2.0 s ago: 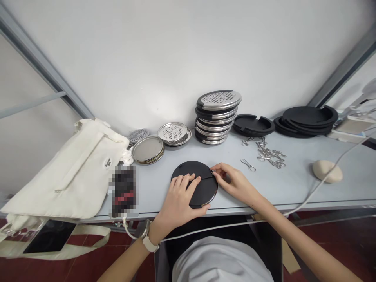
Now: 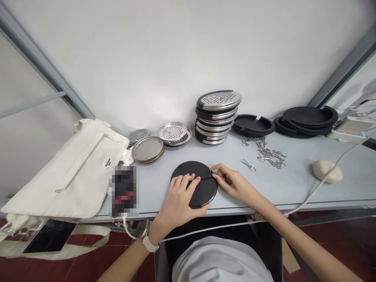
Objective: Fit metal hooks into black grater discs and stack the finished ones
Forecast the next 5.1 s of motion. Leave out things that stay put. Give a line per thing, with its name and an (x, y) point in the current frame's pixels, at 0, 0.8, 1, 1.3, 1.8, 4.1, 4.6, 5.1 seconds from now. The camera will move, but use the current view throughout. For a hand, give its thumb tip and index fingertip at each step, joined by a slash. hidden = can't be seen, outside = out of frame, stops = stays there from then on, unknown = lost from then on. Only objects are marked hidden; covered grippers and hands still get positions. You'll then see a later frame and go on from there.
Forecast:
black-backed grater disc: (194, 184) (194, 186) (196, 188) (194, 184) (198, 178) (222, 94) (220, 94) (219, 92)
left hand: (206, 204)/(201, 179) (204, 210)/(204, 183) (204, 210)/(207, 187) (199, 202)/(203, 185) (200, 194)/(203, 177) (211, 212)/(218, 208) (212, 212)/(219, 208) (182, 179)/(187, 179)
right hand: (215, 175)/(210, 172) (216, 173)/(207, 170) (217, 172)/(206, 168) (215, 180)/(203, 171) (214, 182)/(203, 170) (238, 87)/(236, 98) (240, 76)/(243, 93) (237, 117)/(238, 127)

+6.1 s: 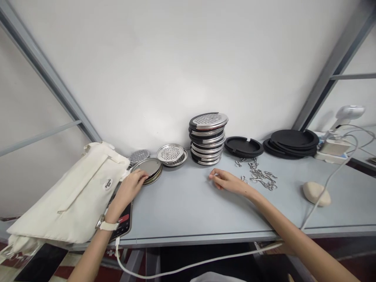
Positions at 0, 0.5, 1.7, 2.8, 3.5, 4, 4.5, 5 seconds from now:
shallow round metal tray: (147, 168) (149, 168) (202, 199) (199, 199) (197, 209) stops
flat perforated metal disc: (139, 156) (139, 156) (141, 155) (166, 185) (196, 211) (193, 204) (194, 204) (197, 205)
left hand: (147, 176)/(148, 179) (145, 184)/(148, 183) (148, 159)/(146, 155) (159, 198)/(164, 196) (193, 229)/(196, 232) (181, 216)/(185, 217) (190, 224)/(195, 221) (191, 224)/(199, 222)
right hand: (209, 176)/(212, 181) (209, 175)/(213, 182) (210, 175)/(216, 182) (211, 186)/(211, 182) (208, 191)/(206, 189) (208, 191)/(206, 189) (208, 191)/(206, 189) (207, 204)/(205, 189)

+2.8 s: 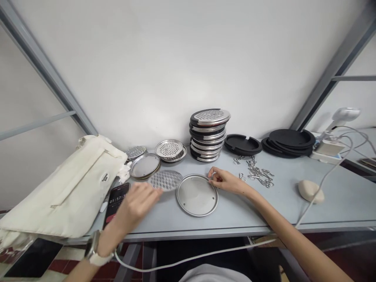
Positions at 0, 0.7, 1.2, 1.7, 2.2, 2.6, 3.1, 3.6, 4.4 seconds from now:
shallow round metal tray: (197, 195) (195, 205) (195, 205) (196, 205) (197, 205) stops
flat perforated metal disc: (165, 181) (194, 206) (191, 200) (192, 200) (195, 201) (195, 199) (196, 202) stops
left hand: (158, 193)/(163, 192) (190, 224)/(194, 228) (179, 211)/(184, 213) (188, 220)/(193, 216) (188, 219)/(196, 217) (180, 218)/(189, 212) (179, 218)/(187, 213) stops
right hand: (209, 182)/(209, 179) (206, 187)/(205, 185) (207, 187)/(204, 185) (206, 187)/(204, 185) (205, 200)/(203, 185) (203, 201)/(200, 180) (204, 202)/(196, 188) (204, 200)/(198, 188) (205, 204)/(201, 191)

